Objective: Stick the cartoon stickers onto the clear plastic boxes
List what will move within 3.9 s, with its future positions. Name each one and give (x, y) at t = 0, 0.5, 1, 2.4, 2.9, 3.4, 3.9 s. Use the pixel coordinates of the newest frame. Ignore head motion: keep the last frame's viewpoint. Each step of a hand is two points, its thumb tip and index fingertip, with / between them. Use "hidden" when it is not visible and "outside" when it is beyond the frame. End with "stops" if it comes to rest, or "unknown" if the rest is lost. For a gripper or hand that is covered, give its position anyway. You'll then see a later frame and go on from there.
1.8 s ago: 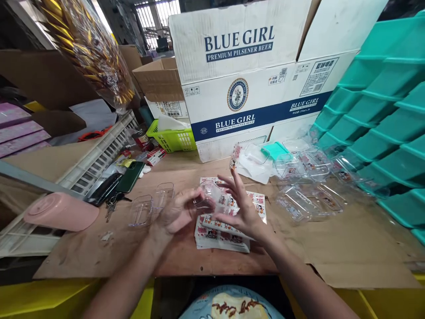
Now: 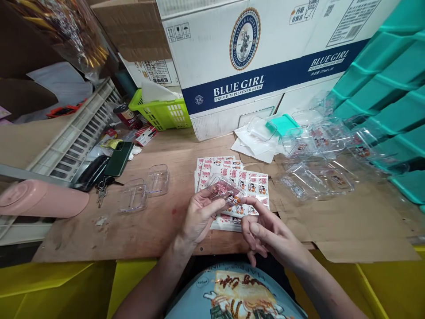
clear plastic box: (224, 191) (224, 193) (220, 191) (319, 108) stops
partly used cartoon sticker sheet: (242, 198) (242, 198) (242, 198) (235, 195) (234, 200) (236, 205) (232, 201)
small cartoon sticker: (230, 198) (230, 197) (229, 194) (353, 104) hidden hidden hidden
small cartoon sticker: hidden hidden hidden hidden hidden (223, 182) (229, 173)
left hand: (229, 201)/(228, 189) (229, 200)/(226, 188) (221, 190)/(223, 189) (223, 178)/(216, 173) (218, 180)/(216, 178) (222, 187)/(223, 189) (228, 192)/(234, 175)
right hand: (250, 225)/(239, 203) (247, 223)/(238, 197) (243, 214)/(234, 199) (251, 158)/(251, 145) (225, 171)/(224, 173) (225, 181)/(224, 190) (235, 183)/(227, 174)

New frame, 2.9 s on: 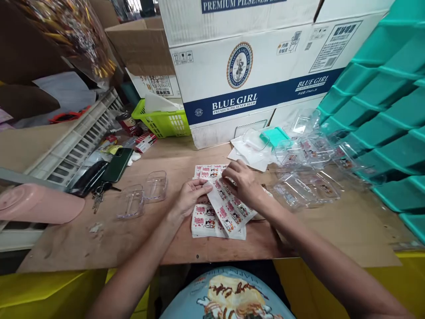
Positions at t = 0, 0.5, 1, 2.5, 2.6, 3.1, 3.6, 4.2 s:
clear plastic box: (155, 186) (155, 186) (155, 186) (210, 205) (211, 197) stops
small cartoon sticker: hidden (220, 188) (225, 180) (238, 163) (239, 160) (223, 194) (219, 199) (220, 201)
left hand: (214, 187)/(213, 184) (218, 193)/(220, 195) (224, 198)/(230, 181) (219, 213)/(219, 190) (208, 198)/(214, 187) (198, 185)/(213, 187) (201, 188)/(215, 190) (202, 189)/(218, 189)
right hand: (221, 178)/(221, 180) (221, 187)/(221, 196) (230, 190)/(224, 180) (222, 179)/(237, 163) (226, 179)/(240, 162) (251, 218)/(232, 195) (241, 221)/(229, 200) (238, 220)/(226, 199)

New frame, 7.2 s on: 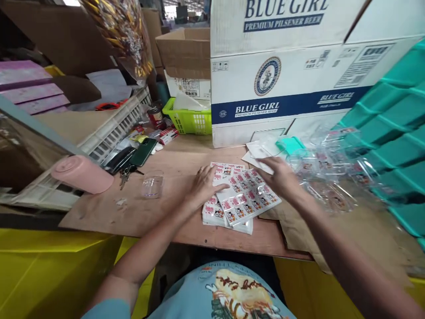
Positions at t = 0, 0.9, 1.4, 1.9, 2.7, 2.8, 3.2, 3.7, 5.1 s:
clear plastic box: (152, 185) (152, 185) (152, 185) (152, 185) (152, 185) (152, 185) (152, 185) (155, 181) (226, 194)
partly used cartoon sticker sheet: (244, 197) (232, 198) (235, 196) (236, 188) (237, 188) (239, 180) (199, 151) stops
small cartoon sticker: hidden hidden hidden (249, 175) (247, 174) (259, 169) (245, 173) (258, 173) (232, 195)
left hand: (226, 186)/(220, 171) (228, 183)/(228, 181) (230, 183)/(228, 183) (227, 182)/(225, 182) (225, 183)/(226, 184) (222, 182)/(225, 175) (239, 186)/(242, 170) (170, 176)/(167, 174) (235, 196)/(233, 188)
right hand: (256, 166)/(258, 158) (229, 182)/(228, 184) (233, 182)/(232, 183) (252, 172)/(247, 177) (252, 172)/(249, 177) (264, 168)/(261, 171) (250, 180)/(248, 172) (263, 180)/(260, 176) (259, 216)/(237, 201)

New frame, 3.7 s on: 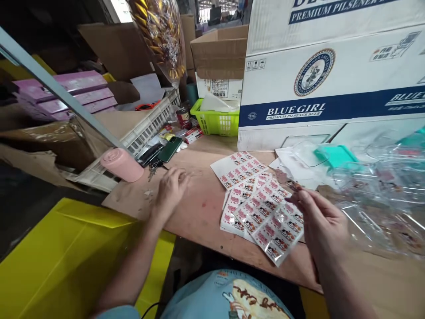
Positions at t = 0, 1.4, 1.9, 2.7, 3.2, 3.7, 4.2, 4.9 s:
clear plastic box: (179, 179) (250, 203) (249, 203) (246, 202) (245, 202) (244, 200) (255, 201) outside
partly used cartoon sticker sheet: (237, 168) (237, 168) (237, 168) (237, 168) (237, 168) (237, 168) (237, 168) (219, 154)
small cartoon sticker: (292, 186) (257, 207) (255, 206) (252, 204) (252, 205) (252, 203) (258, 206) hidden
left hand: (194, 177)/(191, 174) (262, 209)/(258, 199) (259, 211)/(257, 199) (256, 210)/(254, 196) (247, 197)/(250, 197) (251, 198)/(251, 200) (258, 201)/(258, 200) (218, 166)/(217, 164)
right hand: (298, 196)/(294, 189) (291, 238)/(263, 214) (285, 235)/(258, 213) (279, 231)/(255, 211) (276, 230)/(255, 211) (263, 231)/(257, 209) (268, 224)/(286, 195) outside

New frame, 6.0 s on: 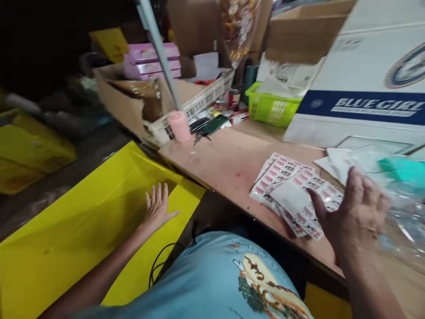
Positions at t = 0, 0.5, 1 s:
left hand: (177, 209)/(169, 189) (161, 221)/(158, 213) (161, 214)/(158, 210)
right hand: (301, 192)/(339, 169) (234, 220)/(230, 205) (213, 229)/(201, 220)

